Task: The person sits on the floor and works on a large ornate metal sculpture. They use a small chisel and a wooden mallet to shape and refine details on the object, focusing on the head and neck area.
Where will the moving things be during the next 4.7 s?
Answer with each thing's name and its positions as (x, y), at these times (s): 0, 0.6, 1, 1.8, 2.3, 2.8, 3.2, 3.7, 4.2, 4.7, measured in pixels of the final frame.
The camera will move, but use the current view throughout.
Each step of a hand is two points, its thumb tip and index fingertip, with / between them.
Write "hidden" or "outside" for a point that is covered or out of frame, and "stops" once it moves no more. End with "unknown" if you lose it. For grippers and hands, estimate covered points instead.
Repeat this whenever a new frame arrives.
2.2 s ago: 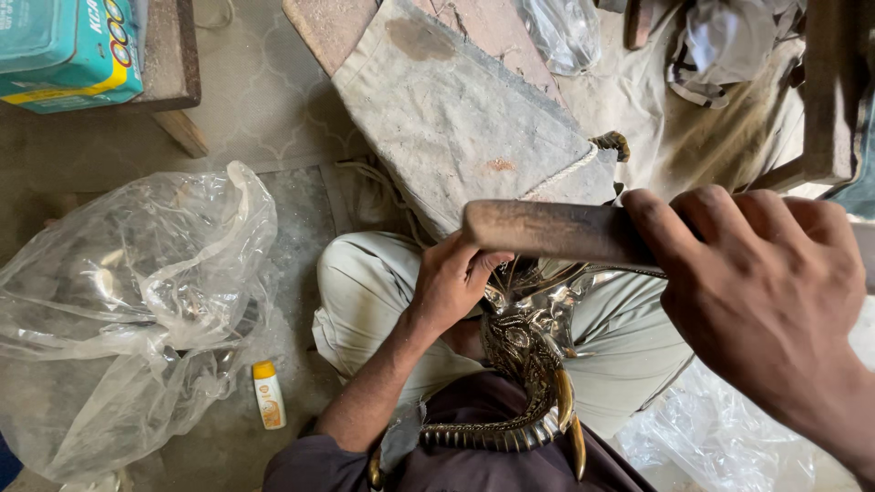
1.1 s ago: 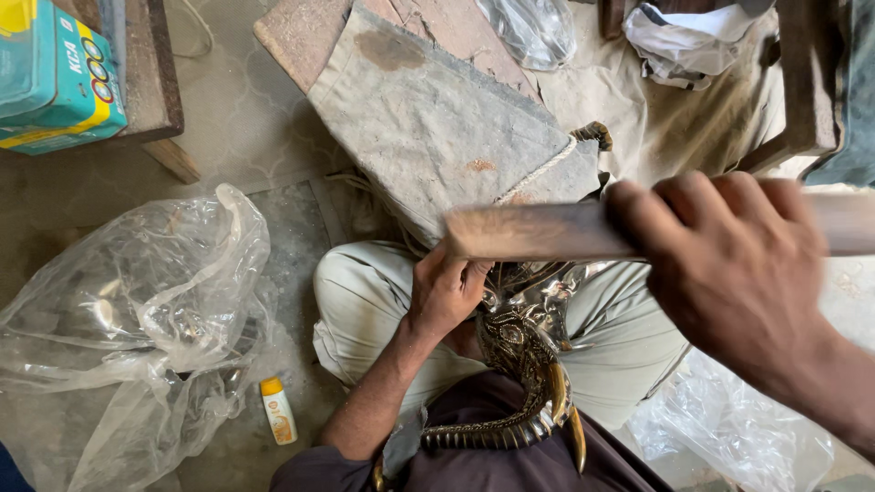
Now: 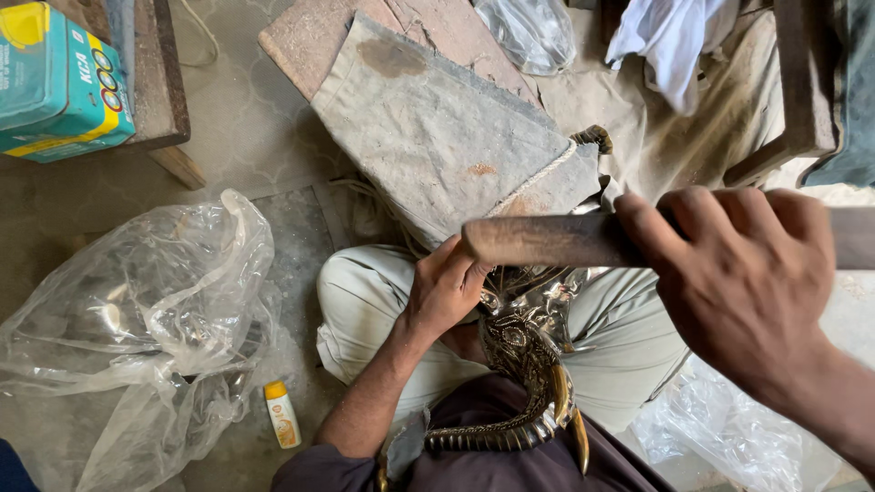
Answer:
wooden mallet: (656, 241) (647, 246) (672, 207) (666, 227) (664, 224) (702, 210) (661, 240) (666, 238) (684, 213) (607, 242)
small chisel: hidden hidden (491, 231) (507, 230) (511, 231) (515, 229) (517, 228) (523, 223) (483, 213) (504, 228)
left hand: (495, 260)/(491, 240) (493, 254)/(491, 235) (500, 250)/(498, 226) (508, 253)/(511, 218) (507, 254)/(512, 216) (505, 253)/(519, 217) (502, 249)/(521, 209) (513, 247)/(525, 213) (499, 242)/(490, 215) (507, 249)/(509, 218)
right hand: (656, 243)/(632, 195) (664, 244)/(645, 209) (647, 254)/(651, 194) (680, 246)/(680, 195) (682, 245)/(684, 196) (691, 241)/(694, 209) (687, 261)/(687, 218) (681, 260)/(690, 227) (685, 277)/(713, 210) (642, 286)/(648, 215)

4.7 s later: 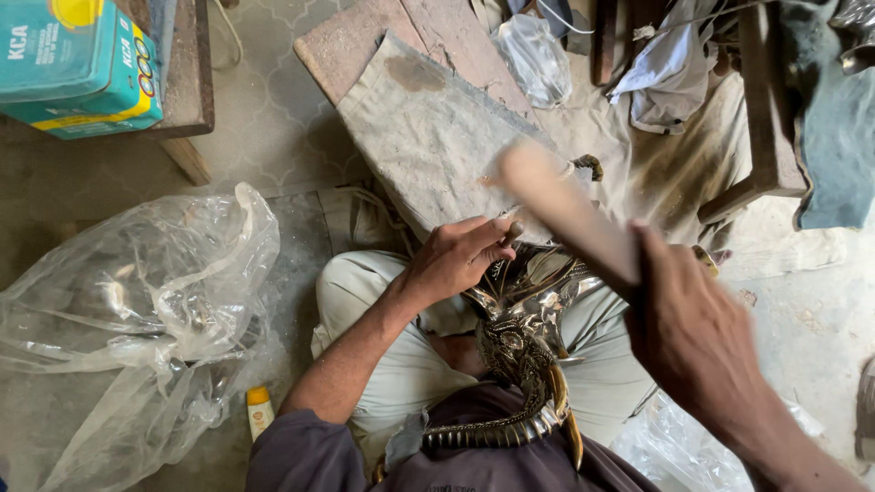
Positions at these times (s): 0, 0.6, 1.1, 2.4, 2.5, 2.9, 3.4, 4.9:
wooden mallet: (608, 249) (617, 272) (604, 261) (661, 280) (664, 285) (658, 292) (648, 197) (604, 193)
small chisel: (513, 232) (508, 248) (512, 244) hidden hidden hidden (480, 213) (481, 225)
left hand: (513, 253)/(518, 223) (512, 249)/(518, 226) (512, 253)/(523, 233) (527, 248)/(545, 230) (524, 248)/(542, 234) (513, 245)/(526, 241) (502, 236)/(490, 226) (505, 240)/(492, 230)
right hand: (639, 291)/(647, 224) (647, 303)/(646, 233) (647, 305)/(650, 244) (685, 314)/(709, 266) (683, 314)/(711, 274) (686, 298)/(694, 266) (688, 232)/(699, 171) (608, 199)/(612, 170)

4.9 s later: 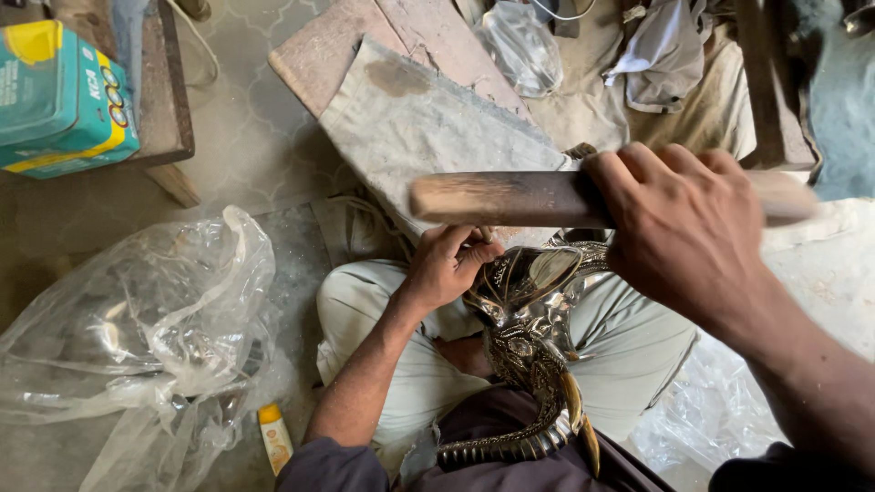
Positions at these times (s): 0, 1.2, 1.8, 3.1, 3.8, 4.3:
wooden mallet: (602, 200) (614, 210) (669, 247) (653, 240) (678, 263) (668, 253)
small chisel: (479, 235) (471, 239) (491, 253) (498, 254) (502, 253) (475, 253)
left hand: (503, 250)/(490, 239) (497, 261)/(485, 241) (503, 270)/(498, 248) (503, 266)/(507, 245) (505, 260)/(514, 236) (495, 268)/(481, 256)
right hand: (606, 205)/(609, 175) (655, 231)/(651, 179) (680, 254)/(680, 206) (670, 260)/(670, 224) (684, 266)/(688, 231) (690, 263)/(691, 224)

